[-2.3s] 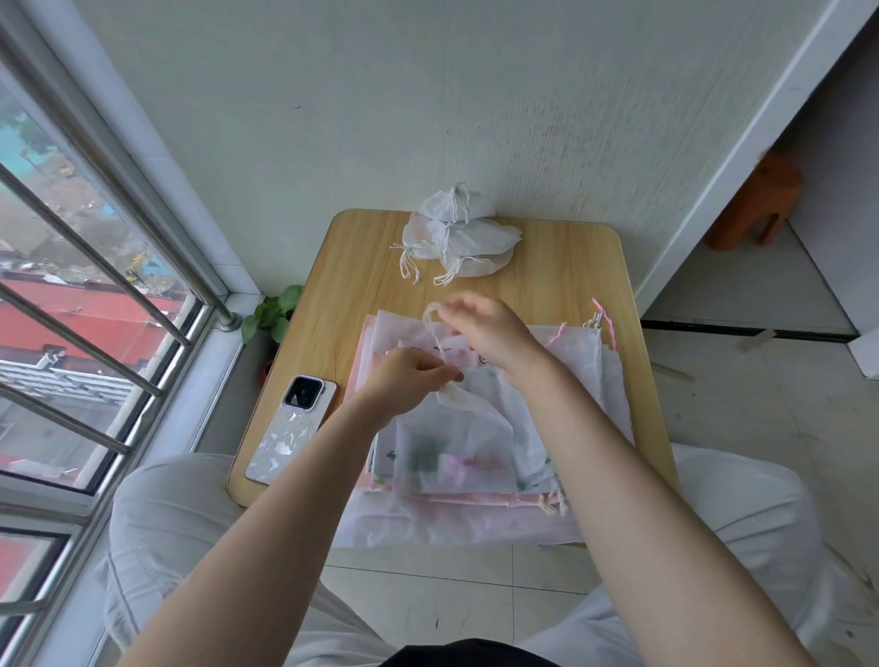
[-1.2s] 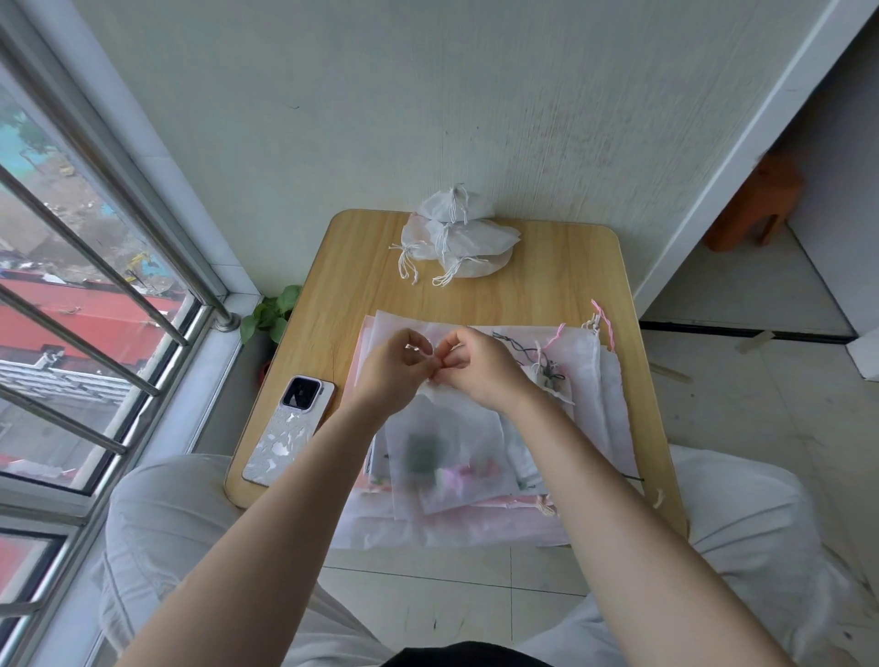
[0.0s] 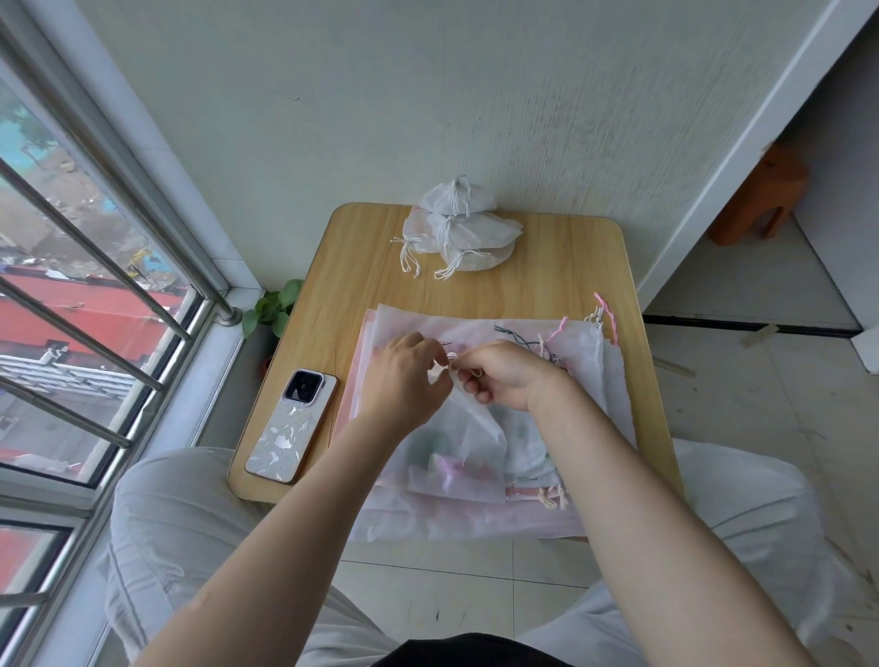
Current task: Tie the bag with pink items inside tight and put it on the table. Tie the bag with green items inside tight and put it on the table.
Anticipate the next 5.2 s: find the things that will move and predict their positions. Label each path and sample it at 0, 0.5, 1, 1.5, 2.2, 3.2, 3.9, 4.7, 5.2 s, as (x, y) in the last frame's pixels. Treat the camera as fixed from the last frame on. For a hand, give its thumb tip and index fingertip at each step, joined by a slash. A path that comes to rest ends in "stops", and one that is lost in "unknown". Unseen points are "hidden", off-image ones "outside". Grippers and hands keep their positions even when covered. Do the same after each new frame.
white drawstring bag with pink items: (457, 443) (447, 432) (451, 426) (484, 197) (496, 198) stops
white drawstring bag with green packet: (515, 443) (515, 443) (515, 443) (515, 443) (500, 401) (422, 439) (420, 433) (435, 436) (446, 457)
left hand: (445, 372)/(440, 363) (406, 374)/(401, 380) (453, 339)/(445, 338) (424, 263)/(434, 267) (485, 347)/(478, 349) (383, 340)/(392, 344) (343, 351)/(351, 352) (381, 302)/(360, 287) (428, 372)/(412, 394)
right hand: (451, 367)/(438, 361) (477, 358)/(476, 360) (464, 366)/(480, 357) (484, 221)/(483, 216) (497, 327)/(488, 326) (426, 359)/(431, 362) (476, 327)/(471, 337) (448, 298)/(460, 280) (433, 374)/(471, 380)

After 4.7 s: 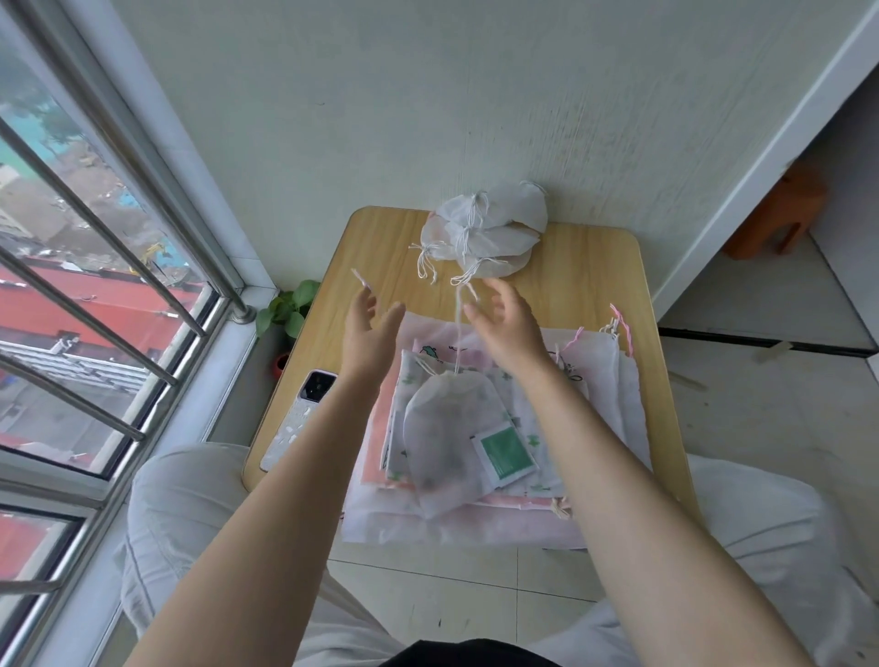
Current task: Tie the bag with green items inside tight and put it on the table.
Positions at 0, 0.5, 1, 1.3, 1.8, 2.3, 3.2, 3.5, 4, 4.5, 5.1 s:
white drawstring bag with green packet: (457, 443) (467, 462) (452, 468) (441, 466) (425, 460) (460, 451) (469, 458) (469, 462) (462, 463) (467, 456) (466, 456)
left hand: (400, 306)/(379, 291) (444, 378)/(428, 399) (437, 361)/(447, 369) (451, 371)/(450, 392) (429, 361)/(439, 373) (447, 353)/(455, 370) (447, 378)/(445, 369) (448, 373)/(445, 368) (451, 358)/(453, 372) (420, 363)/(423, 373) (382, 351)/(376, 341)
right hand: (466, 305)/(478, 288) (448, 380)/(486, 387) (452, 368)/(453, 376) (427, 338)/(422, 343) (439, 338)/(456, 376) (460, 354)/(468, 371) (461, 370)/(448, 373) (451, 388)/(447, 382) (463, 363)/(466, 375) (497, 342)/(510, 345) (467, 385)/(476, 380)

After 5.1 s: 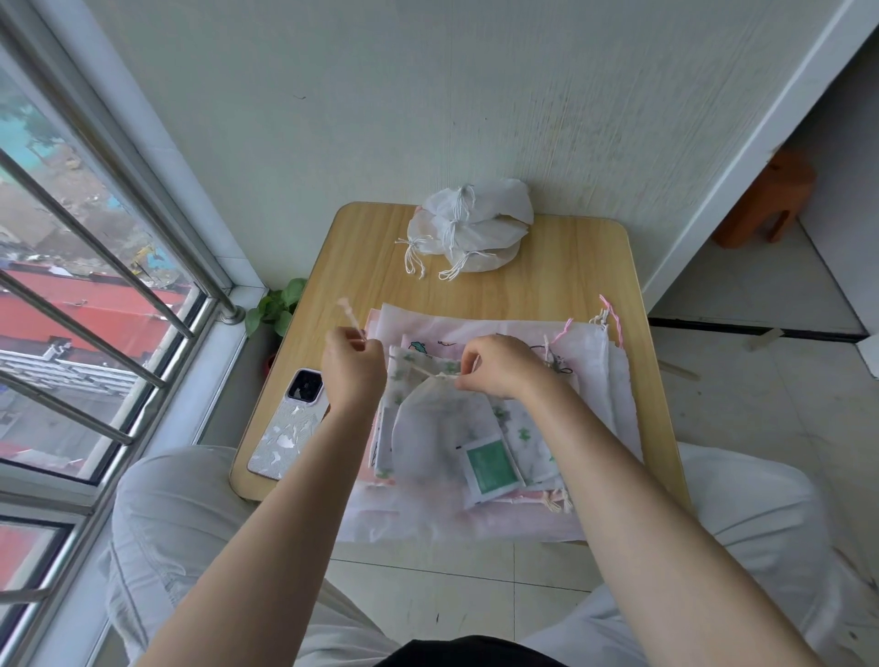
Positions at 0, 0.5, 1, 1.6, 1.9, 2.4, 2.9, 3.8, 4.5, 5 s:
left hand: (368, 347)/(363, 337) (439, 372)/(439, 380) (427, 372)/(412, 383) (450, 360)/(450, 372) (467, 383)/(454, 401) (448, 371)/(448, 387) (456, 370)/(441, 370) (456, 371)/(448, 385) (460, 380)/(451, 375) (418, 383)/(413, 378)
right hand: (456, 379)/(465, 375) (474, 377)/(485, 384) (460, 365)/(480, 376) (458, 369)/(484, 381) (444, 346)/(441, 356) (450, 377)/(453, 373) (454, 388)/(462, 373) (467, 370)/(457, 373) (458, 377)/(457, 376) (488, 370)/(486, 382)

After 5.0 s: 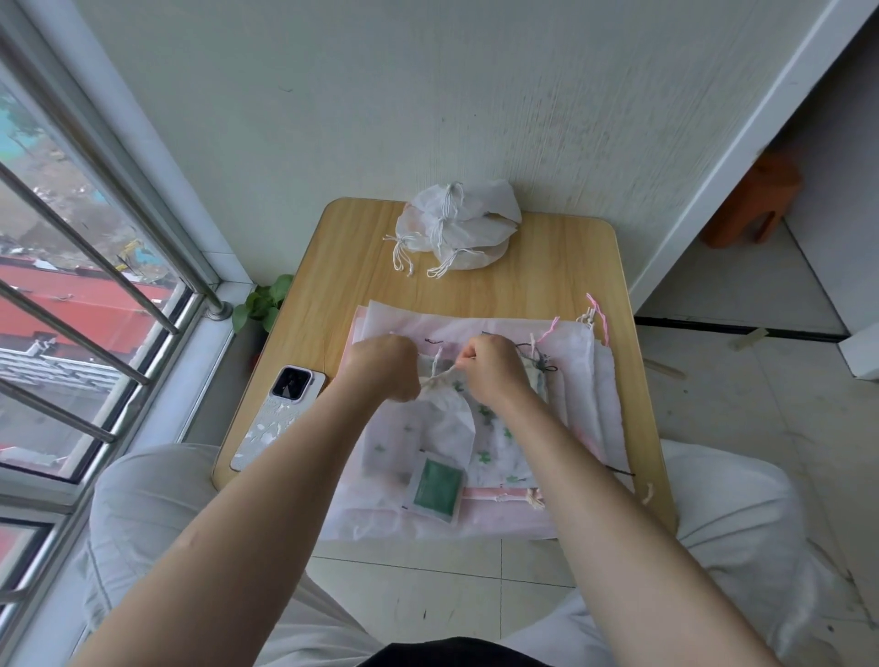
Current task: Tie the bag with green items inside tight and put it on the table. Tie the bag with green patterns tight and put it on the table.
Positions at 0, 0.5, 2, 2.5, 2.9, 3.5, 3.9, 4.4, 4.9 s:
white drawstring bag with green packet: (419, 447) (455, 420) (477, 206) stops
cactus-print drawstring bag: (464, 432) (464, 432) (471, 419) (475, 426) (458, 449) (458, 464) (458, 473) (457, 459) (418, 467)
left hand: (404, 381)/(398, 376) (447, 340)/(426, 343) (482, 366)/(481, 344) (463, 363)/(453, 376) (435, 325)/(432, 354) (393, 346)/(394, 351) (397, 336)/(390, 346) (423, 316)/(444, 336) (319, 323)/(324, 322)
right hand: (474, 368)/(472, 380) (467, 356)/(475, 354) (509, 351)/(502, 350) (520, 339)/(525, 345) (441, 344)/(429, 335) (472, 367)/(466, 350) (481, 370)/(472, 370) (473, 354)/(448, 348) (431, 344)/(472, 356)

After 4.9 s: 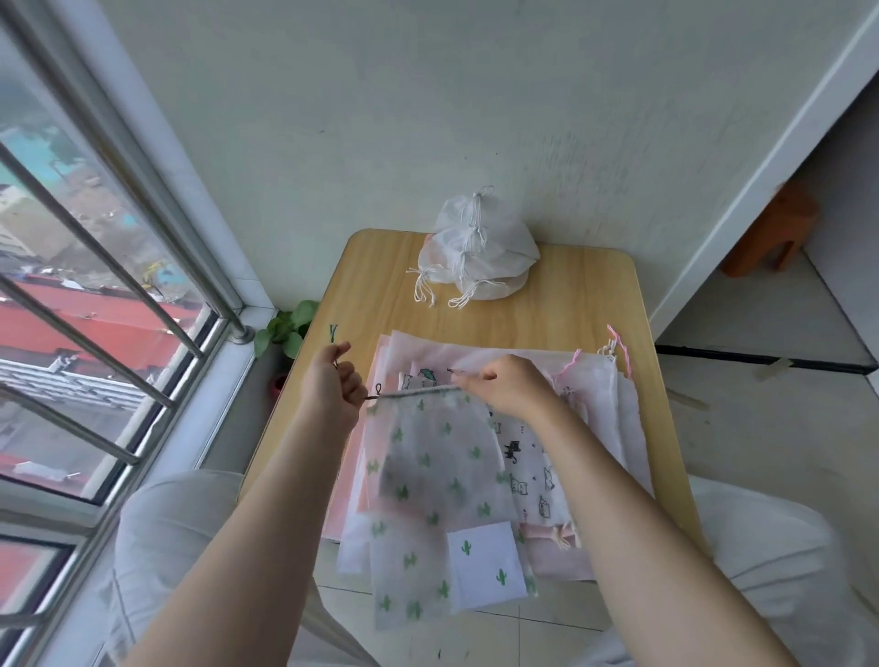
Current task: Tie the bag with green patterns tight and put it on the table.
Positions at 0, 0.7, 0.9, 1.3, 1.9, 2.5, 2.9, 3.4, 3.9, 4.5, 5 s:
cactus-print drawstring bag: (444, 502) (456, 495) (454, 496) (456, 514) (457, 477) (462, 492) (463, 511) (465, 505) stops
left hand: (345, 353)/(350, 352) (312, 367)/(352, 370) (292, 369)/(328, 355) (405, 379)/(380, 404) (361, 379)/(356, 398) (450, 383)/(433, 411) (455, 377)/(463, 388) (460, 369)/(471, 380) (462, 395)/(462, 385) (446, 385)/(446, 379) (446, 384)/(451, 373)
right hand: (454, 375)/(496, 388) (539, 350)/(548, 367) (549, 356)/(559, 372) (489, 370)/(493, 386) (506, 355)/(517, 375) (458, 380)/(493, 397) (474, 362)/(476, 373) (484, 363)/(487, 387) (469, 399)/(473, 410) (447, 398)/(439, 390) (498, 343)/(511, 359)

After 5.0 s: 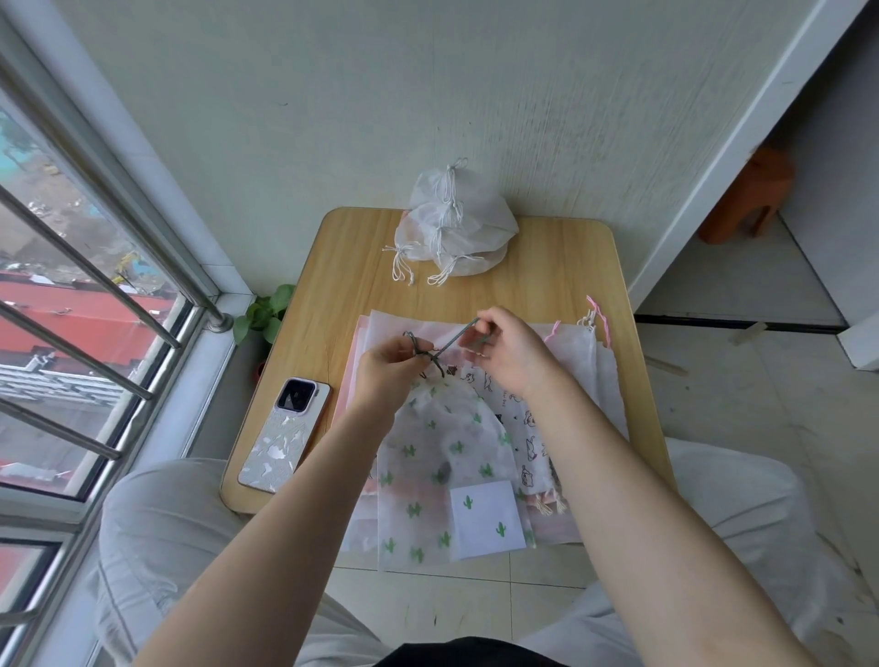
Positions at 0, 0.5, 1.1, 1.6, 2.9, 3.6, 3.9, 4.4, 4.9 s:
left hand: (426, 361)/(430, 350) (393, 344)/(392, 369) (390, 358)/(381, 354) (432, 351)/(408, 372) (431, 352)/(439, 367) (443, 354)/(428, 359) (438, 367)/(438, 371) (446, 368)/(430, 378) (439, 370)/(436, 357)
right hand: (476, 318)/(489, 333) (472, 329)/(484, 337) (446, 370)/(458, 378) (459, 366)/(462, 372) (441, 362)/(433, 354) (443, 373)/(450, 358) (449, 368)/(442, 359) (454, 358)/(441, 361) (455, 367)/(452, 384)

